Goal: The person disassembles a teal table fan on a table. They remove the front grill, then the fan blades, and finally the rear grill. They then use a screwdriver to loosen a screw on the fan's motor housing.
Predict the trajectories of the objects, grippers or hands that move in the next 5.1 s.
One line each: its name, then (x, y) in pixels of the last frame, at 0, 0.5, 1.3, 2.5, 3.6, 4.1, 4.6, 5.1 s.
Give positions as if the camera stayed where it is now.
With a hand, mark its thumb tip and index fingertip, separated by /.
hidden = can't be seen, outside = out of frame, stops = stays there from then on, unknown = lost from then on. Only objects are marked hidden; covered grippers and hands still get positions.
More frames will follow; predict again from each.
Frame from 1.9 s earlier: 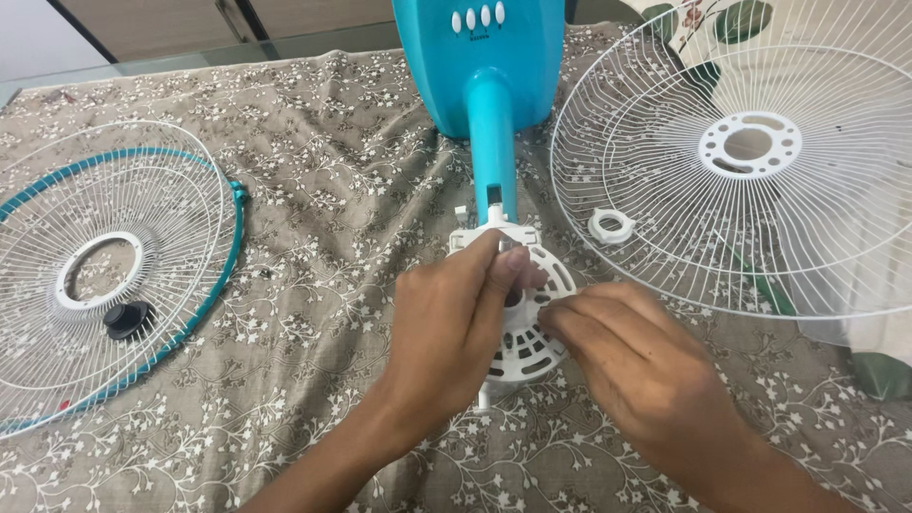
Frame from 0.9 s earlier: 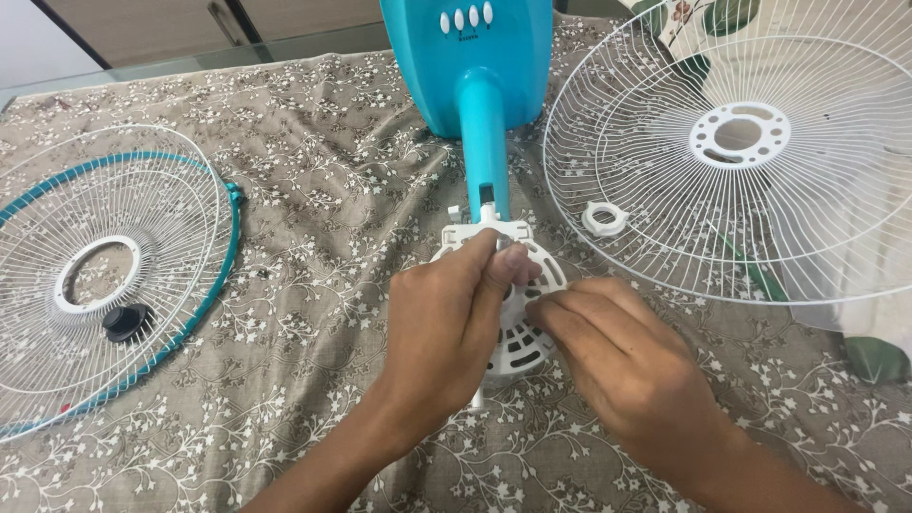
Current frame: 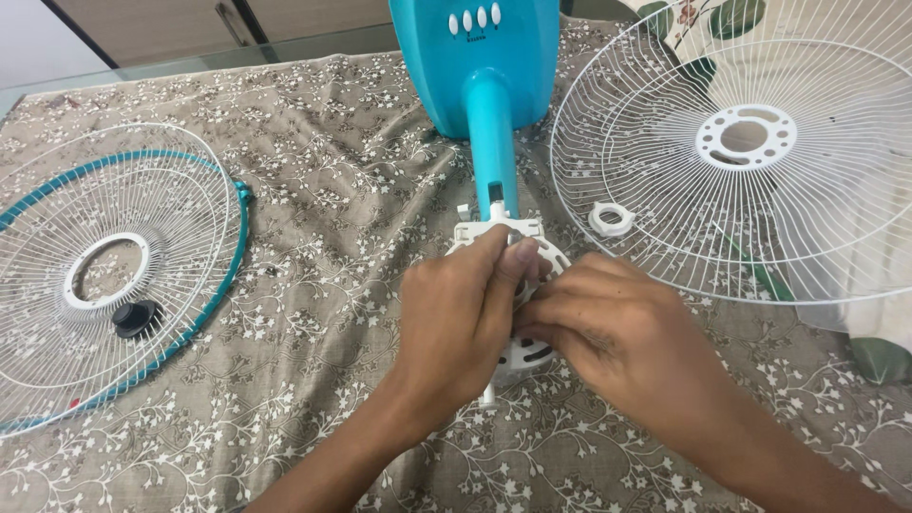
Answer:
teal table fan body with white motor housing: (494, 167) (492, 176) (494, 176) (495, 178) (503, 176) (508, 175) (511, 182) (498, 185)
right hand: (541, 340)/(527, 322) (554, 345)/(526, 324) (548, 340)/(536, 329) (535, 341)/(510, 327) (545, 338)/(520, 323) (539, 343)/(522, 327) (751, 322)/(765, 337) (765, 302)/(791, 322)

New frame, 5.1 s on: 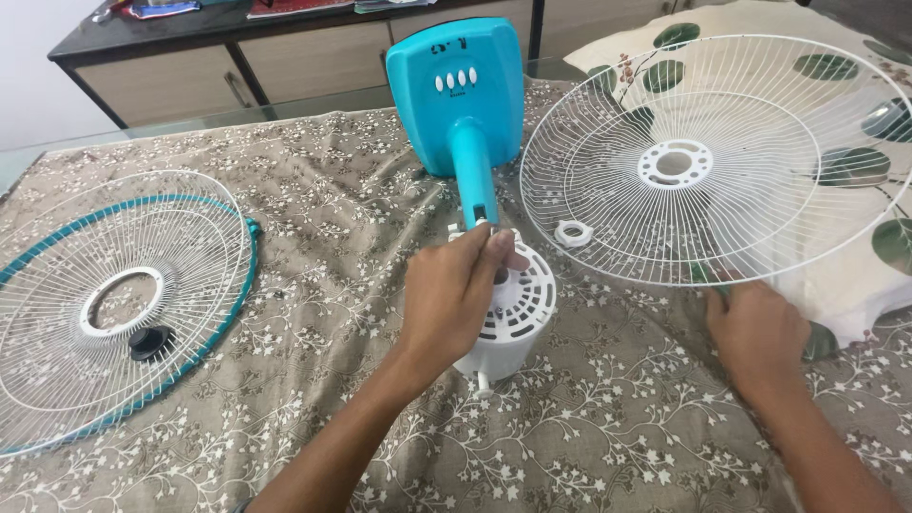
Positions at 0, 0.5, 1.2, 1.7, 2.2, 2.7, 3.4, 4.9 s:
teal table fan body with white motor housing: (477, 192) (472, 196) (467, 204) (465, 206) (464, 205) (465, 206) (467, 203) (472, 200)
green-handled screwdriver: (704, 274) (707, 340) (565, 304) (554, 309) (554, 301) (553, 301) (526, 289) (524, 293)
right hand: (704, 294)/(728, 310) (722, 361)/(722, 329) (643, 340)/(583, 287) (634, 342)/(574, 291) (642, 336)/(576, 283) (639, 338)/(573, 287) (605, 301)/(553, 272) (550, 302)/(568, 265)

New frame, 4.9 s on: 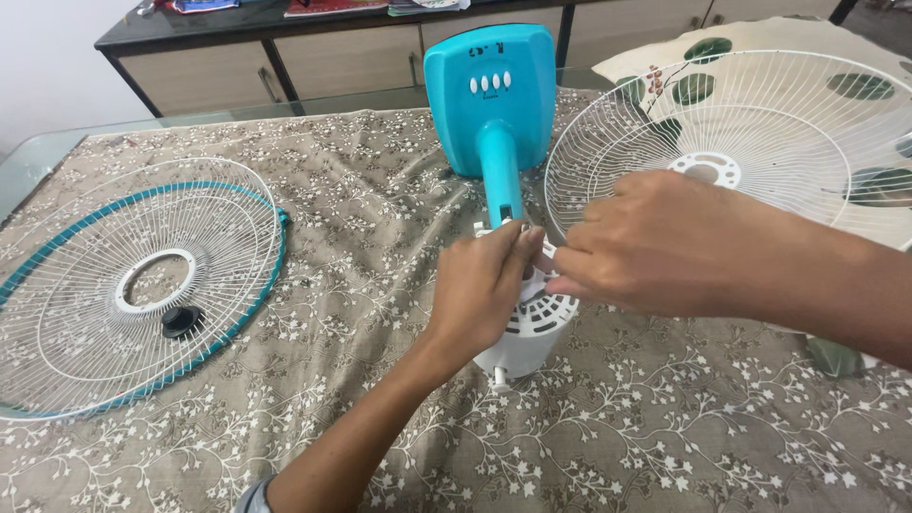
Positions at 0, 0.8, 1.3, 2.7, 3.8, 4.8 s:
green-handled screwdriver: (549, 286) (535, 285) (526, 285) hidden (523, 288) (523, 282)
left hand: (535, 232)/(529, 252) (532, 236)/(527, 257) (517, 242)/(518, 248) (515, 245)/(519, 248) (516, 240)/(519, 247) (513, 238)/(516, 253)
right hand: (574, 295)/(594, 261) (558, 298)/(602, 260) (581, 260)/(576, 248) (570, 263)/(546, 246) (580, 261)/(572, 247) (567, 257)/(571, 242)

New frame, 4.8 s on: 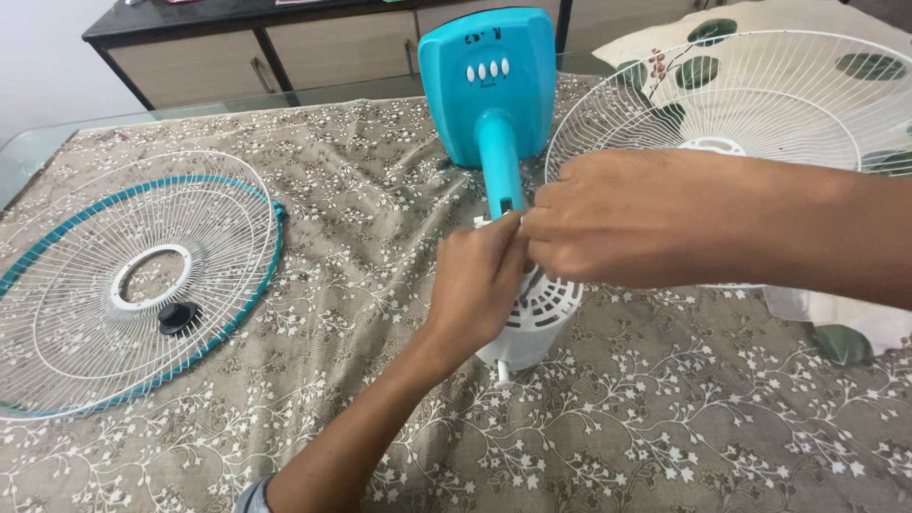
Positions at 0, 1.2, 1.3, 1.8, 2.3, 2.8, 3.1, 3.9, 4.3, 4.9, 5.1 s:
left hand: (523, 231)/(526, 247) (520, 229)/(518, 253) (520, 233)/(520, 249) (516, 247)/(517, 250) (516, 246)/(522, 245) (522, 237)/(525, 249) (523, 240)/(524, 249) (524, 234)/(526, 247) (526, 253)/(532, 243) (519, 258)/(524, 251) (513, 257)/(526, 243)
right hand: (580, 251)/(584, 235) (561, 270)/(583, 240) (570, 267)/(573, 241) (572, 256)/(572, 246) (570, 259)/(554, 250) (569, 262)/(585, 254) (542, 278)/(588, 247) (593, 252)/(550, 253) (580, 250)/(544, 248) (575, 271)/(578, 258) (574, 259)/(575, 257)

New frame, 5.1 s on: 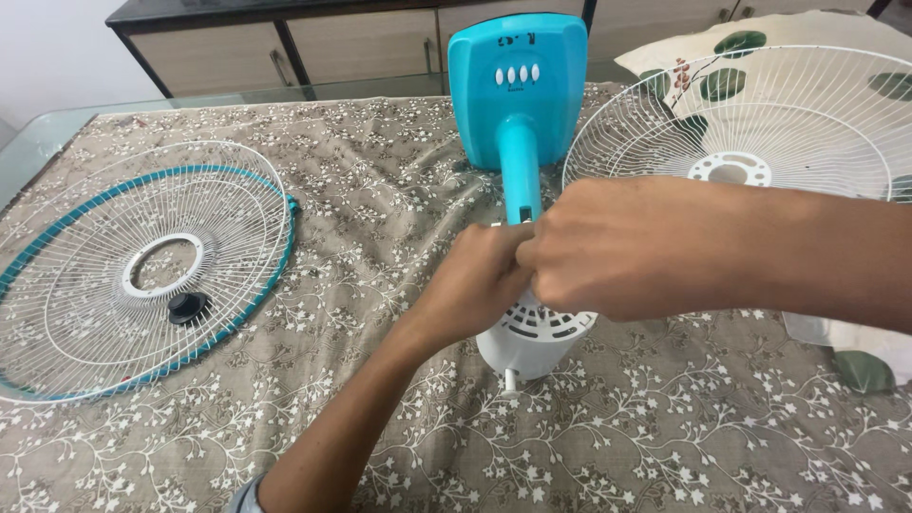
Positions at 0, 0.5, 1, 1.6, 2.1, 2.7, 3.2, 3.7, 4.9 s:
teal table fan body with white motor housing: (523, 191) (520, 194) (560, 202) (559, 193) (525, 168) (492, 169) stops
green-handled screwdriver: hidden hidden (659, 197) (603, 272) (572, 313) (567, 293) (570, 288) (556, 308) (499, 198)
left hand: (532, 264)/(545, 251) (531, 261)/(539, 257) (513, 254)/(519, 230) (624, 354)/(485, 263) (524, 315)/(431, 217) (352, 270)/(347, 242) (314, 270)/(307, 277) (322, 256)/(317, 253) (438, 176)/(421, 141)
right hand: (596, 270)/(596, 268) (605, 275)/(607, 281) (652, 204)/(655, 192) (599, 272)/(571, 271) (543, 307)/(544, 287) (541, 299)/(545, 285) (544, 293)/(546, 282) (524, 307)/(524, 295) (479, 230)/(474, 220)

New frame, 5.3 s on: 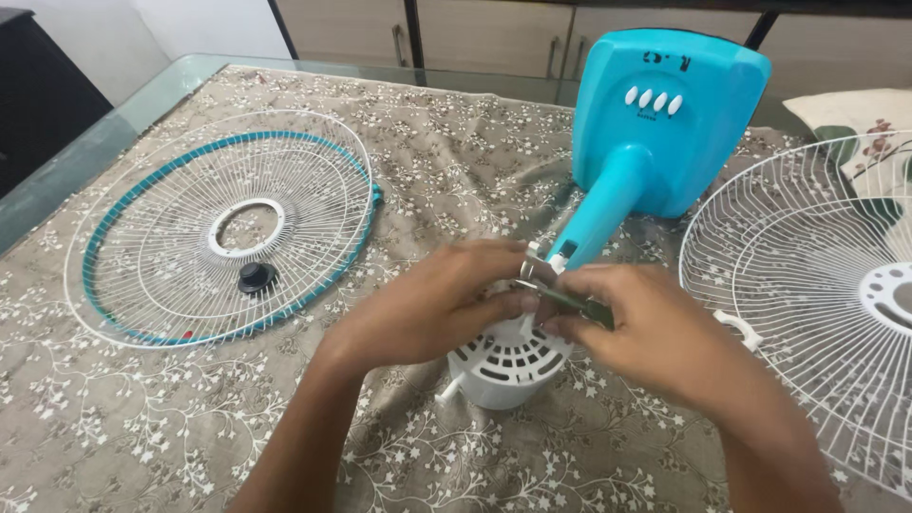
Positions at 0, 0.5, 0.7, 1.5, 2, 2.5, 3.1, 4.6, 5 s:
teal table fan body with white motor housing: (591, 225) (589, 222) (588, 220) (594, 198) (602, 205) stops
green-handled screwdriver: (573, 302) (586, 314) (600, 294) (588, 284) (589, 291) (577, 286) (575, 282) (596, 291) (580, 288)
left hand: (525, 303)/(545, 287) (521, 286)/(521, 283) (526, 278)/(511, 284) (525, 248)/(522, 250) (549, 266)/(544, 264) (545, 262)/(532, 276) (539, 257)/(532, 268) (554, 266)/(536, 280) (544, 256)/(536, 277)
right hand: (552, 333)/(544, 321) (560, 334)/(555, 322) (587, 324)/(584, 304) (570, 314)/(568, 306) (584, 317)/(580, 289) (579, 324)/(583, 301) (583, 325)/(584, 291) (605, 325)/(610, 299) (576, 330)/(588, 306)

